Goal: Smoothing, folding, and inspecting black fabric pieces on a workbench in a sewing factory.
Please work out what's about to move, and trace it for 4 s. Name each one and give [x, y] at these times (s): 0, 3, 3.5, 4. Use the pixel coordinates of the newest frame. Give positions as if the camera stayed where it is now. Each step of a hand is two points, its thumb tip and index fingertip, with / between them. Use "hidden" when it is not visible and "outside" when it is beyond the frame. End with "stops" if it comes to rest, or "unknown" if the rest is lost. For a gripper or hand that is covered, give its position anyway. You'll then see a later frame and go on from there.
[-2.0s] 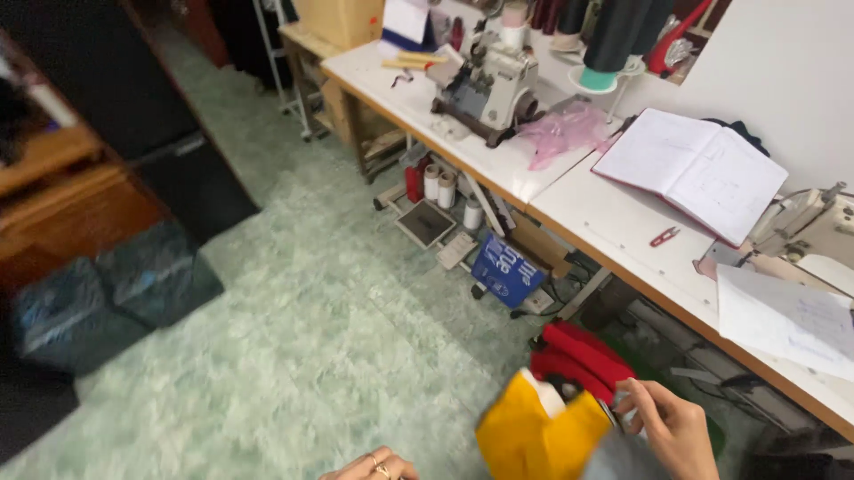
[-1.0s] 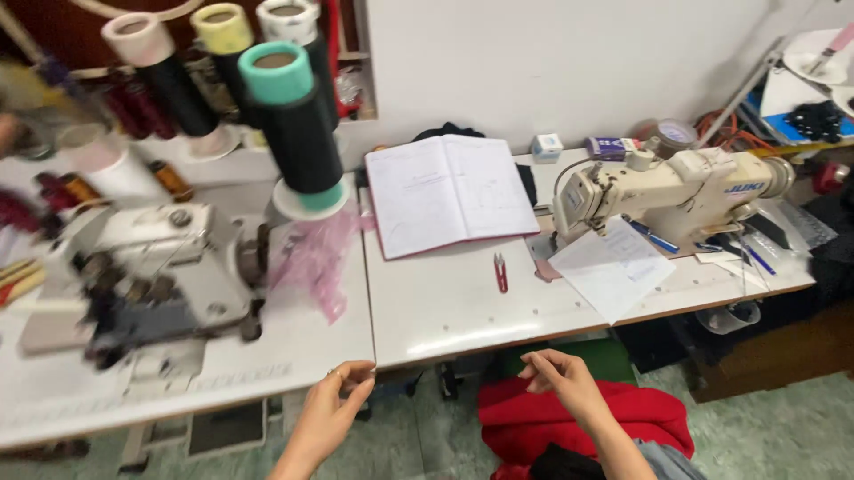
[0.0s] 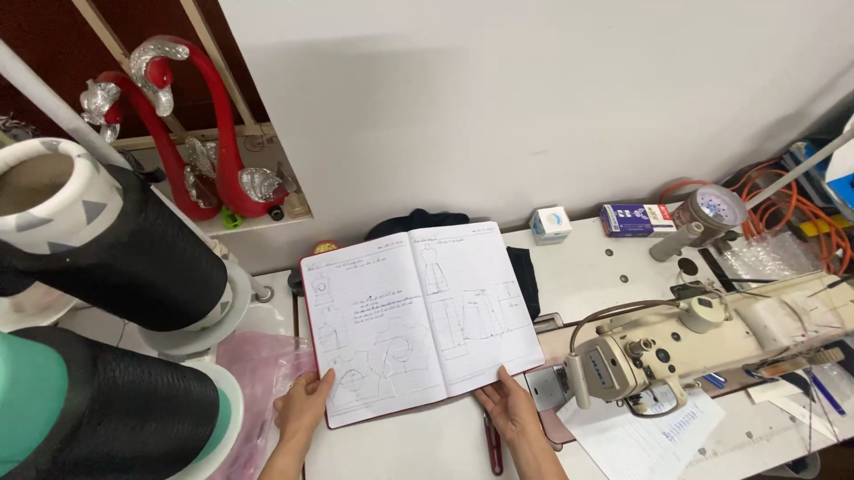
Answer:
open notebook with red cover: [422, 321] hidden outside outside
black fabric panel with chalk lines: [427, 221] [427, 221] [427, 221] [454, 306]
right hand: [500, 368]/[495, 365] [479, 332]/[485, 316] [417, 333]/[441, 283] [509, 316]/[518, 330]

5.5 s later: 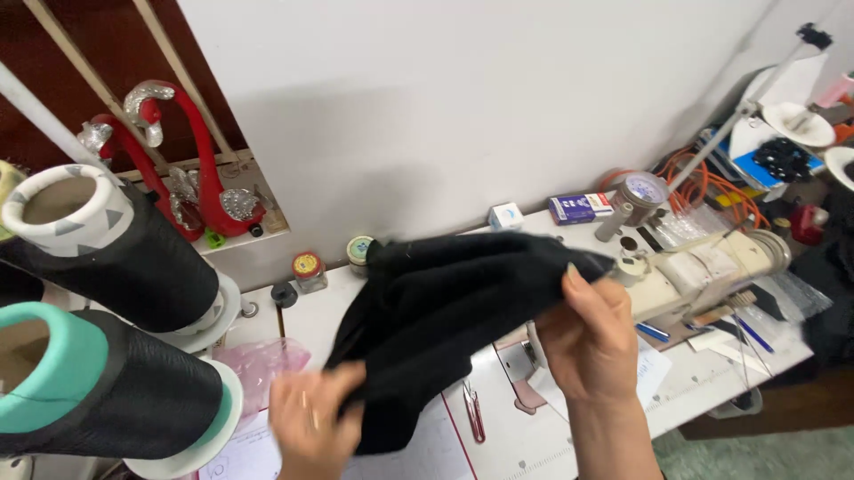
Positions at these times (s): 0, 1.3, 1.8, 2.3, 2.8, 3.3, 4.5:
black fabric panel with chalk lines: [447, 307] [519, 466] outside outside outside outside outside
left hand: [351, 385]/[357, 370] [387, 430]/[402, 399] [380, 412]/[398, 378] outside outside outside outside
right hand: [567, 275]/[547, 278] outside outside outside outside unknown

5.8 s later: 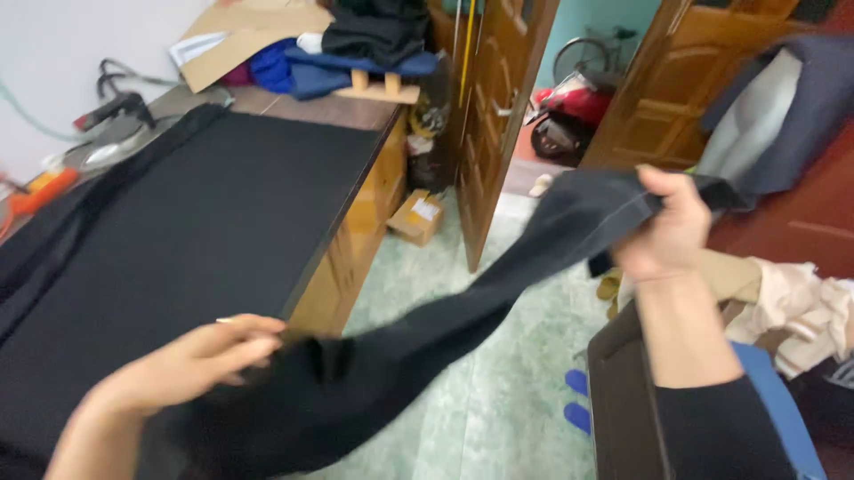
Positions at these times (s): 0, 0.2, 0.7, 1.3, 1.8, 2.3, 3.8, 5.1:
black fabric panel with chalk lines: [407, 347] [470, 246] [467, 188] [439, 150] [436, 162] [446, 119] [428, 138] [418, 205]
left hand: [266, 346]/[289, 334] [345, 200]/[364, 189] [441, 149]/[413, 112] [445, 83]/[446, 80] [397, 81]/[401, 80] [366, 53]/[361, 43] [347, 44]/[339, 67] [431, 173]/[425, 175]
right hand: [649, 173]/[630, 182] [539, 185]/[527, 172] [478, 123]/[489, 119] [476, 154]/[499, 114] [478, 139]/[486, 146] [493, 41]/[494, 34] [494, 63]/[489, 58] [444, 150]/[437, 135]

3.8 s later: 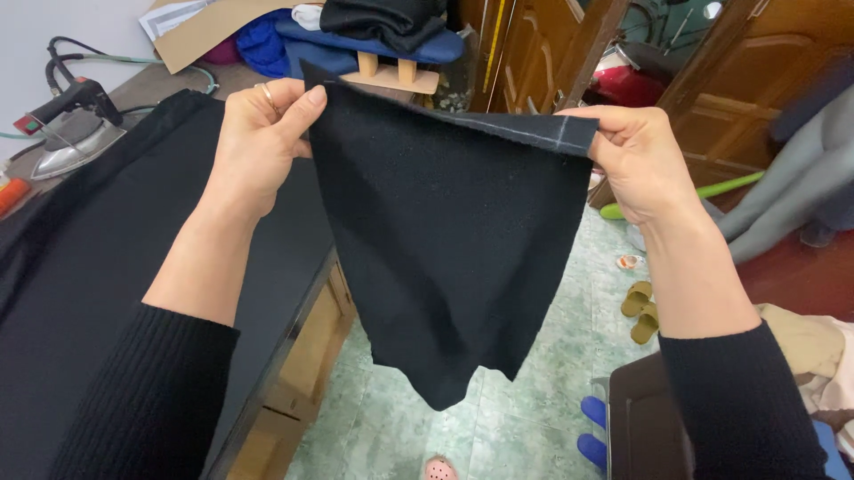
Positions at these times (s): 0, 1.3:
black fabric panel with chalk lines: [447, 240] [427, 328]
left hand: [324, 90]/[310, 131] [448, 279]/[439, 279]
right hand: [557, 129]/[549, 116] [468, 241]/[458, 217]

